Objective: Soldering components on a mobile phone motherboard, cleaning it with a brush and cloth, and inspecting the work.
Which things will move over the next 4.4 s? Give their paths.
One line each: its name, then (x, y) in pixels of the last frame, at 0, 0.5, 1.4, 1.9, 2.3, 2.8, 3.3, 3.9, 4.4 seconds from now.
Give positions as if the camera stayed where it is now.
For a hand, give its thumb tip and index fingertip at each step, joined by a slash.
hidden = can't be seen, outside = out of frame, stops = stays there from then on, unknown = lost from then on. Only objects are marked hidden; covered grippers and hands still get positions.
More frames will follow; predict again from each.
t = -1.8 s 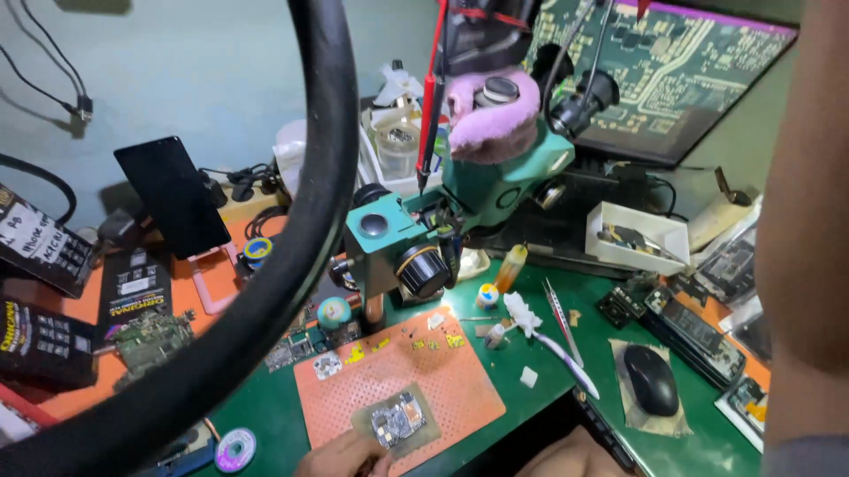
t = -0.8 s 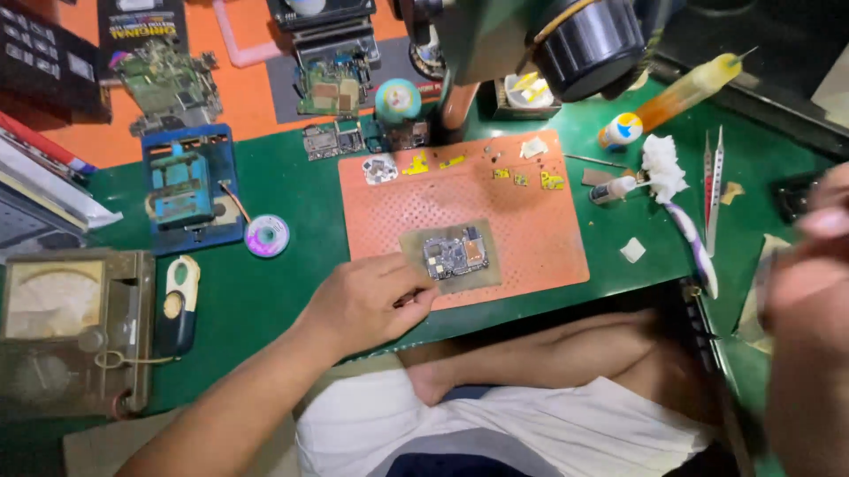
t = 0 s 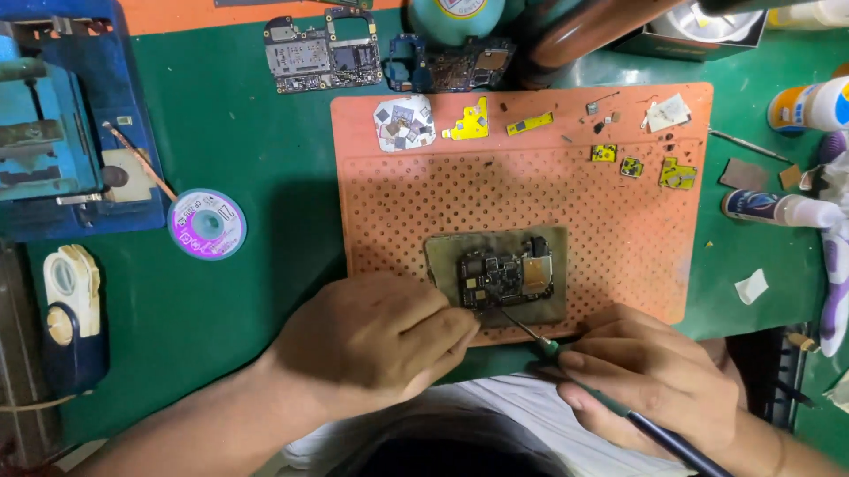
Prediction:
right hand: (564, 394)/(568, 367) (561, 391)/(559, 352) stops

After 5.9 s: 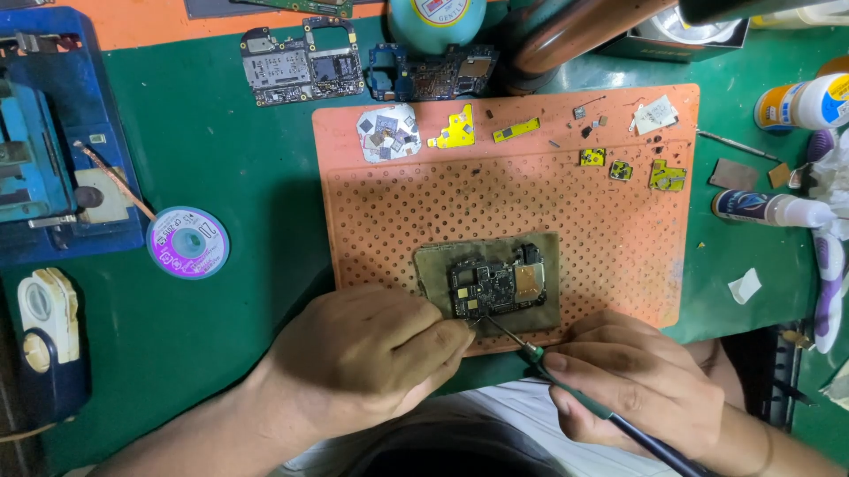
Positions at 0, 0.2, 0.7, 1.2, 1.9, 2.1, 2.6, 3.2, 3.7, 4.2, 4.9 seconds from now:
soldering iron with green grip: (600, 409) (598, 410) (598, 412) (624, 398) (617, 397) (632, 378) (611, 399) (642, 399) (621, 406) (609, 417) (604, 406)
solder wire on small red spool: (475, 325) (474, 323) (473, 325) (475, 326) (484, 336) (487, 339) (523, 375) (486, 328) hidden hidden (477, 315)
left hand: (465, 338)/(456, 339) (465, 338)/(452, 340) (468, 338)/(454, 340) (461, 344)/(459, 335) (457, 329)/(424, 342) (469, 338)/(450, 353) (514, 385)/(490, 384) (468, 342)/(462, 335) (462, 325)/(431, 338) (464, 326)/(424, 342) (466, 334)/(435, 337)
right hand: (553, 400)/(552, 363) (549, 398)/(550, 363) (549, 396)/(550, 360) (584, 395)/(580, 357) (566, 389)/(572, 355) (596, 396)/(589, 369) (545, 410)/(558, 395) (614, 417)/(606, 350) (587, 409)/(583, 375) (562, 409)/(557, 374) (556, 398)/(555, 367)

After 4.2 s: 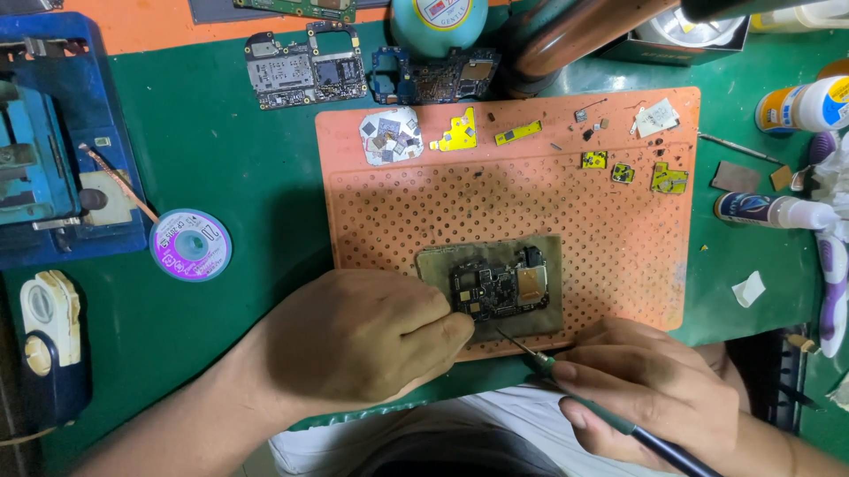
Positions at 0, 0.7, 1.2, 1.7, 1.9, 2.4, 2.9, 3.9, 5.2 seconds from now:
soldering iron with green grip: (616, 420) (610, 409) (605, 407) stops
right hand: (567, 413)/(562, 377) (561, 401)/(559, 370) (560, 400)/(557, 367) (558, 399)/(555, 367) stops

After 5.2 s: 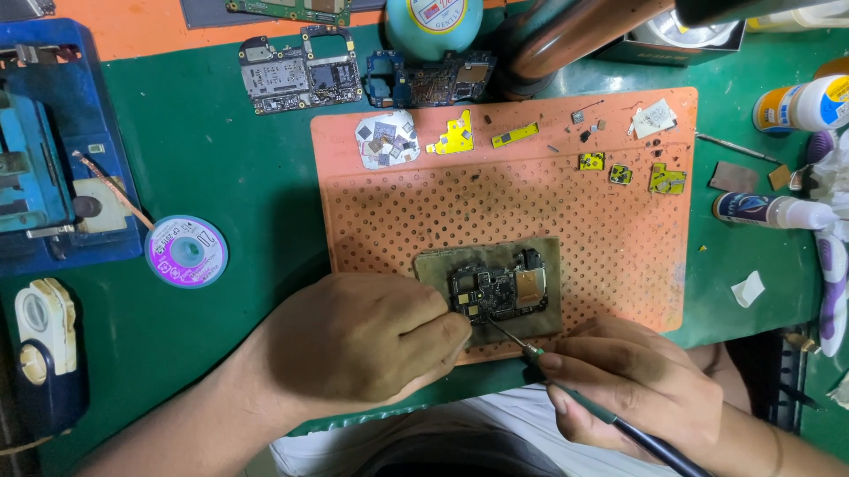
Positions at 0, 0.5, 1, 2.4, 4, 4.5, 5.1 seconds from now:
metal tweezers with red grip: hidden hidden hidden outside outside outside (635, 449)
left hand: (466, 332)/(425, 349) (465, 332)/(425, 350) (466, 331)/(427, 347) (482, 415)/(439, 430) (491, 368)/(502, 308) (484, 369)/(489, 329) (464, 336)/(456, 312)

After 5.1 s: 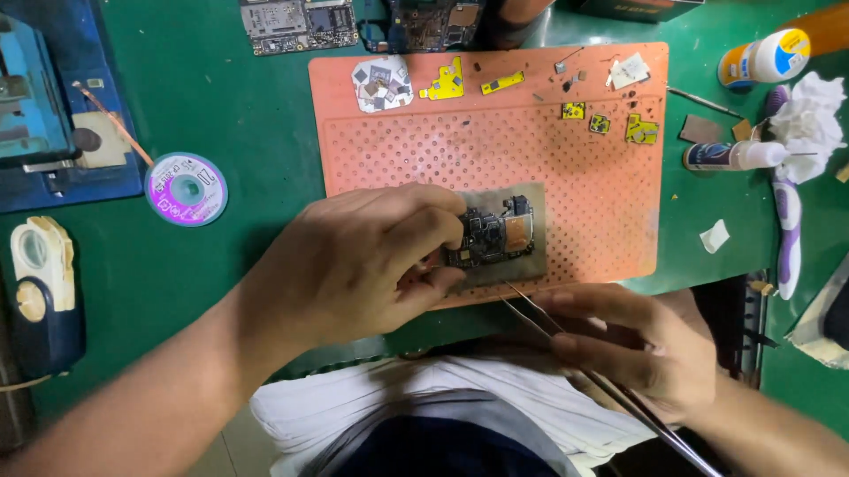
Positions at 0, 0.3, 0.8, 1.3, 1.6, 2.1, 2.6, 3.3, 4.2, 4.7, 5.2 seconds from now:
metal tweezers with red grip: (604, 380) (557, 352) (542, 352) stops
left hand: (447, 272)/(439, 241) (446, 273)/(435, 240) (443, 277)/(413, 256) (439, 278)/(413, 252) (440, 280)/(418, 248) (436, 279)/(413, 249) (438, 277)/(414, 249) (437, 275)/(418, 247) stops
right hand: (569, 360)/(555, 311) (536, 357)/(531, 326) (526, 349)/(511, 324) (504, 334)/(501, 322) (509, 331)/(502, 323) stops

